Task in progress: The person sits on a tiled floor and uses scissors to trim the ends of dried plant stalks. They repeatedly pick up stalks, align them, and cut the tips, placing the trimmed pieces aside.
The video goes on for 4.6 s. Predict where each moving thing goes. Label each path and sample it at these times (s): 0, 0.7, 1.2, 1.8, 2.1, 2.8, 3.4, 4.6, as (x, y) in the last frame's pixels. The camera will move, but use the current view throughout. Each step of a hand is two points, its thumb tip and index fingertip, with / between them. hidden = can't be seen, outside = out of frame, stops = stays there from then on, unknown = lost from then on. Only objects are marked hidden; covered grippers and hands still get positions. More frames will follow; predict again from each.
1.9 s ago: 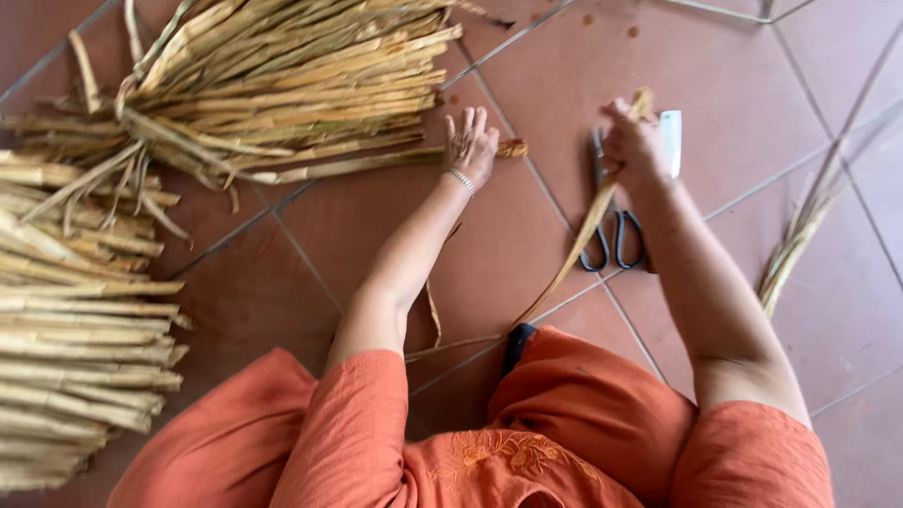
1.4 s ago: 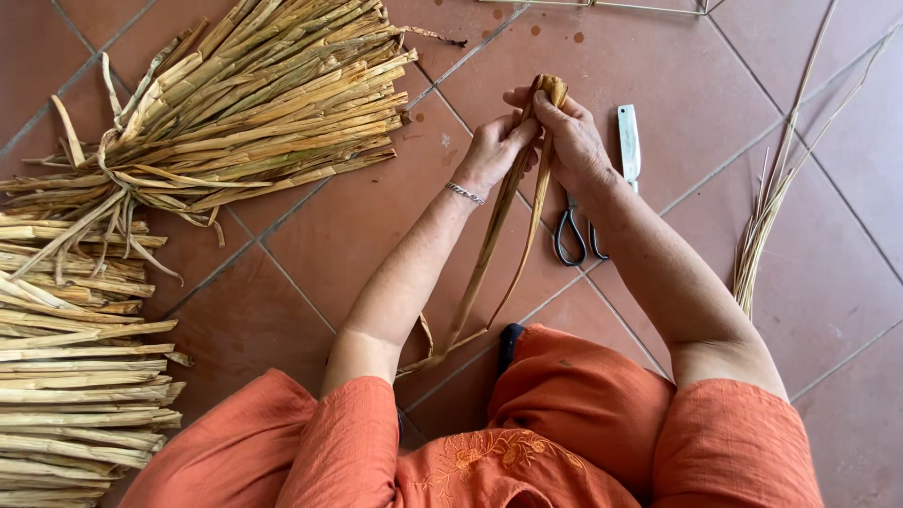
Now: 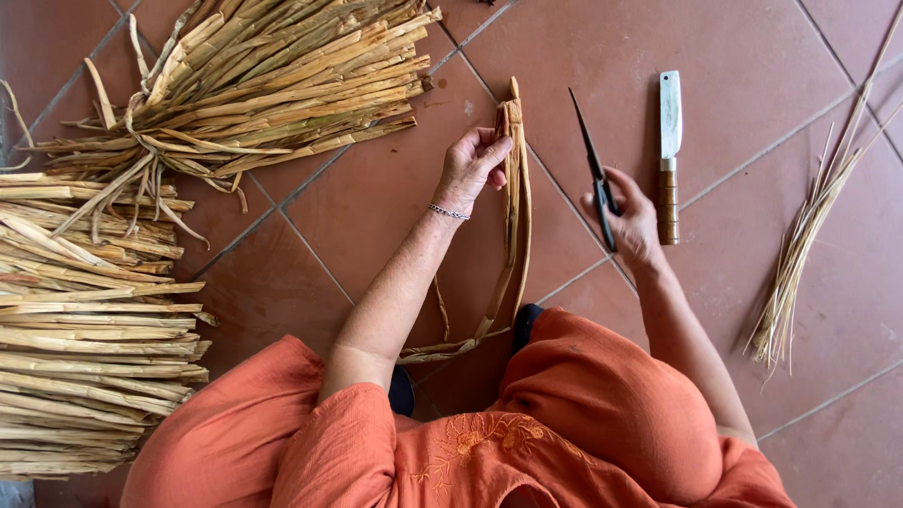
black-handled scissors: (597, 176) (534, 193) (531, 187) (609, 157) (618, 157) stops
thick dried stalk: (505, 268) (516, 260) (511, 273) (469, 262) (473, 258) (462, 147) (518, 186) (476, 176)
left hand: (506, 142)/(505, 143) (503, 142)/(512, 146) (517, 156)/(522, 165) (472, 138)/(486, 142) (529, 163)/(527, 145) (483, 151)/(498, 124) (499, 184)/(493, 183) (486, 164)/(500, 150)
right hand: (583, 198)/(604, 168) (533, 230)/(556, 181) (532, 219)/(549, 179) (608, 197)/(621, 177) (545, 165)/(557, 127) (566, 161)/(565, 131) (561, 153)/(568, 163) (549, 174)/(556, 174)

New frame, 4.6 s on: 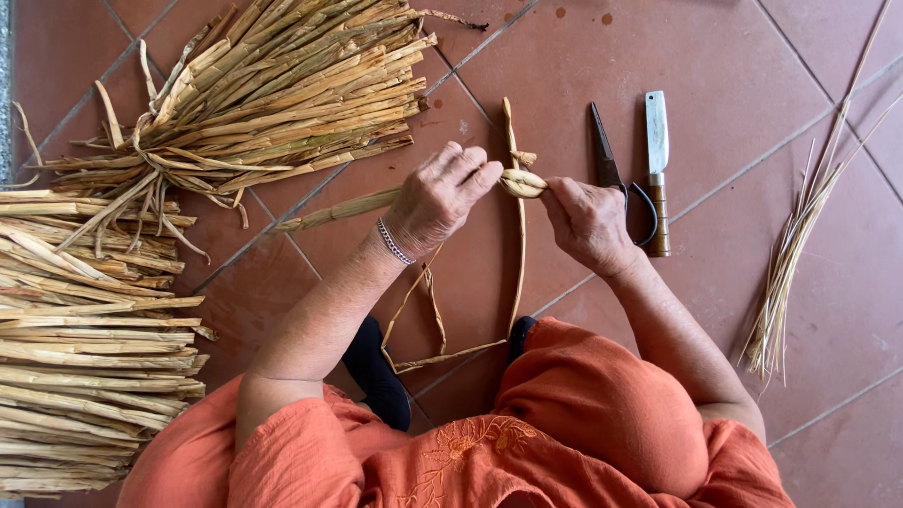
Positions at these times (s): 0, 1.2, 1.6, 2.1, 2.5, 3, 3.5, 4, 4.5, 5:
thick dried stalk: (473, 188) (512, 191) (515, 182) (469, 183) (508, 206) (496, 180) (534, 195) (537, 192) (524, 176) (485, 179)
left hand: (482, 176)/(496, 163) (529, 185)/(530, 178) (513, 200)/(512, 169) (484, 193)/(495, 168) (500, 208)/(499, 213) (493, 177)/(487, 170) (536, 211)/(535, 179) (547, 196)/(546, 178) (517, 189)/(518, 168) (480, 183)/(487, 157)
right hand: (543, 188)/(550, 188) (545, 188)/(548, 188) (577, 171)/(577, 179) (562, 195)/(556, 171) (566, 176)/(564, 178) (544, 193)/(549, 190) (553, 191)/(545, 184) (546, 188)/(540, 183) (578, 177)/(579, 183) (544, 206)/(540, 197)

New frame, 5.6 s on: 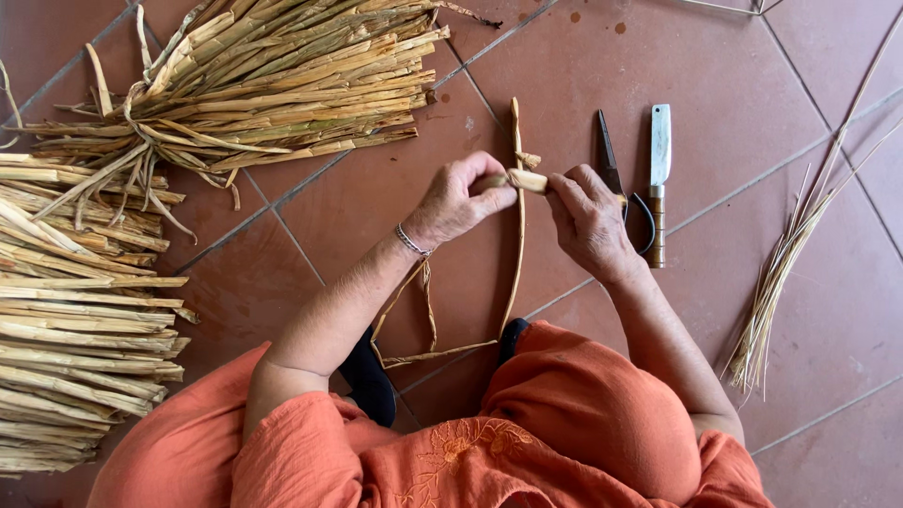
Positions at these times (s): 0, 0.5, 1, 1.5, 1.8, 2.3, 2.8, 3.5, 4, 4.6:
thick dried stalk: (508, 179) (526, 202) (531, 206) (523, 192) (481, 172) (493, 200) (467, 245) (477, 234) (472, 230) (465, 211)
long dried stalk: (518, 268) (518, 268) (518, 268) (518, 268) (518, 268) (518, 268) (512, 251) (490, 269) (487, 267) (476, 242)
left hand: (514, 192)/(504, 185) (524, 204)/(521, 204) (539, 219)/(542, 190) (521, 203)/(526, 189) (450, 171)/(443, 172) (490, 207)/(489, 200) (470, 218)/(472, 210) (487, 205)/(486, 192) (502, 188)/(500, 191) (496, 166)/(492, 175)
right hand: (550, 193)/(553, 178) (554, 193)/(556, 192) (550, 202)/(549, 194) (563, 190)/(561, 186) (599, 189)/(608, 175) (541, 197)/(545, 168) (514, 206)/(518, 209) (496, 228)/(503, 220) (498, 232)/(502, 230) (601, 234)/(612, 203)

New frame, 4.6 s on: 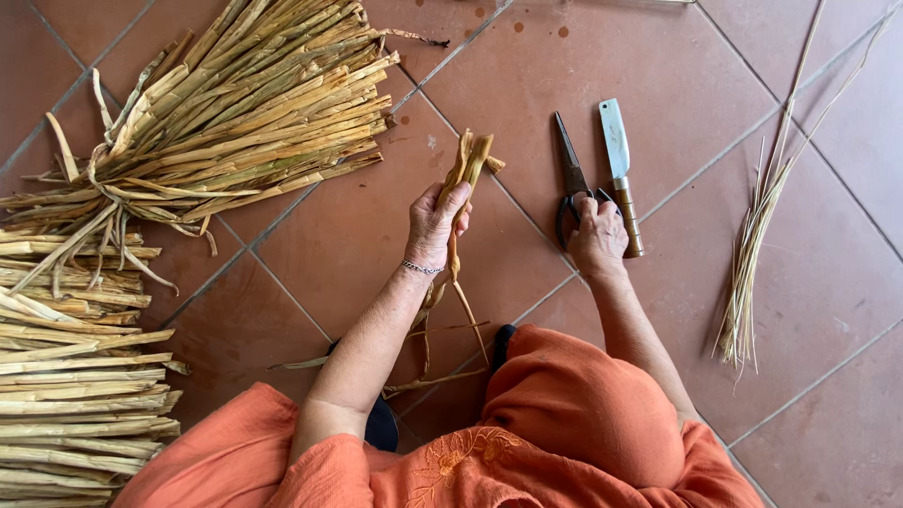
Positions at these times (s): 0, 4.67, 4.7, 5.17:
black-handled scissors: (577, 183) (528, 159) stops
thick dried stalk: (440, 233) (356, 200) (357, 200) (356, 191)
long dried stalk: (454, 261) (257, 183) (252, 184) (267, 174)
thin crooked dried stalk: (426, 353) (426, 353) (426, 353) (422, 289)
left hand: (464, 186)/(462, 195) (399, 159)/(396, 163) (394, 160)/(388, 165) (367, 161)/(362, 170)
right hand: (578, 236)/(584, 206) (447, 205)/(446, 195) (443, 218)/(442, 210) (460, 201)/(464, 205)

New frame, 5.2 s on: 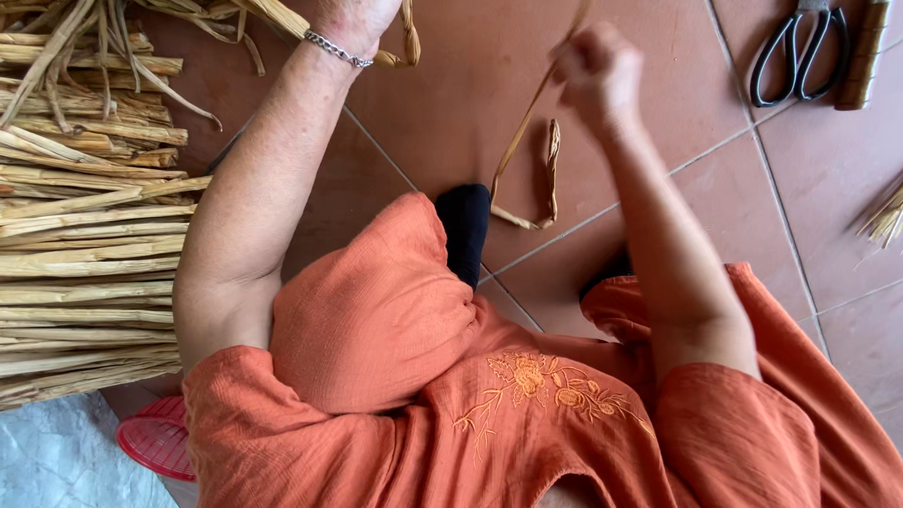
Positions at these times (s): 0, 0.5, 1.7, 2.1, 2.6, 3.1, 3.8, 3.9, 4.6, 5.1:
black-handled scissors: (804, 31) (804, 31) outside outside outside outside outside outside outside (782, 3)
thick dried stalk: (406, 42) (276, 58) outside outside outside outside outside (473, 0) outside (543, 76)
long dried stalk: (282, 20) hidden outside outside outside outside outside outside outside (535, 78)
thin crooked dried stalk: (497, 183) (428, 79) (445, 77) stops
left hand: outside/(414, 6) outside outside outside outside outside outside outside outside (571, 64)/outside
right hand: (559, 55)/(565, 60) (462, 196)/(469, 176) (761, 41)/outside (766, 47)/(817, 1) (796, 37)/outside (732, 1)/outside (649, 37)/outside (643, 33)/outside (712, 47)/outside (523, 51)/(520, 32)

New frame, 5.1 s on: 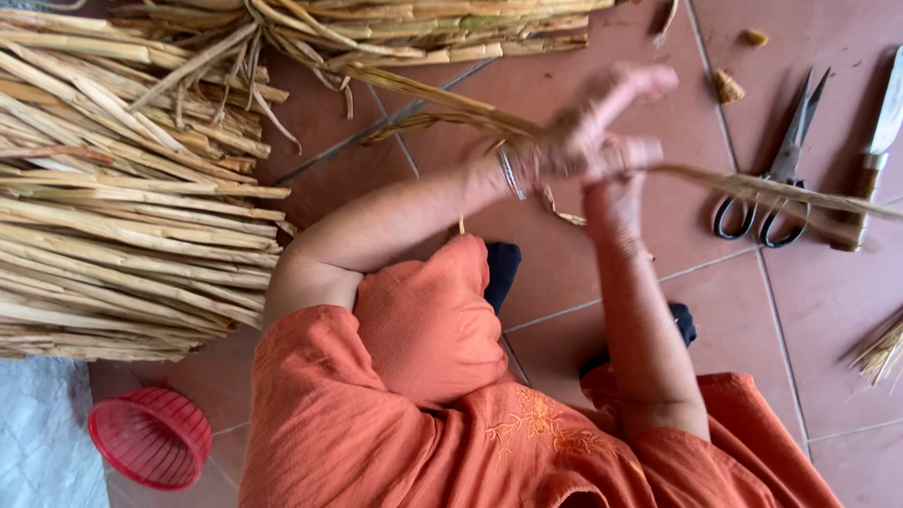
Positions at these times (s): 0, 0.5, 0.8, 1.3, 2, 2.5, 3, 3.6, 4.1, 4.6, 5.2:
wooden-handled knife: (875, 155) (875, 155) (875, 155) (875, 155) (875, 155) (875, 155) (875, 155) (875, 155) (875, 155) (900, 148) outside
thick dried stalk: (614, 158) (634, 152) (604, 127) (589, 86) (657, 94) (732, 96) (718, 76) outside (750, 89) (746, 65) (822, 22)
long dried stalk: (607, 158) (627, 155) (578, 87) (577, 75) (644, 64) (690, 44) (698, 8) outside (733, 55) (733, 34) outside
thin crooked dried stalk: (550, 202) (550, 202) (548, 161) (616, 110) (751, 67) (757, 130) (749, 158) (835, 169) (792, 116) (828, 82) (828, 82)
left hand: (645, 154)/(657, 85) (488, 189)/(481, 142) (494, 156)/(491, 149) (571, 134)/(575, 128) (544, 159)/(527, 159) (564, 139)/(571, 145) (585, 130)/(577, 140) (616, 84)/(607, 88) (656, 153)/(654, 149) (649, 160)/(640, 127) (656, 130)/(653, 121)
right hand: (600, 136)/(599, 122) (678, 134)/(658, 136) (654, 145)/(639, 143) (670, 70)/(651, 58) (727, 34)/(695, 35) outside (744, 152)/(781, 93) (882, 149)/(863, 153) (738, 158)/(717, 160) (856, 182)/(898, 183) (868, 313)/outside

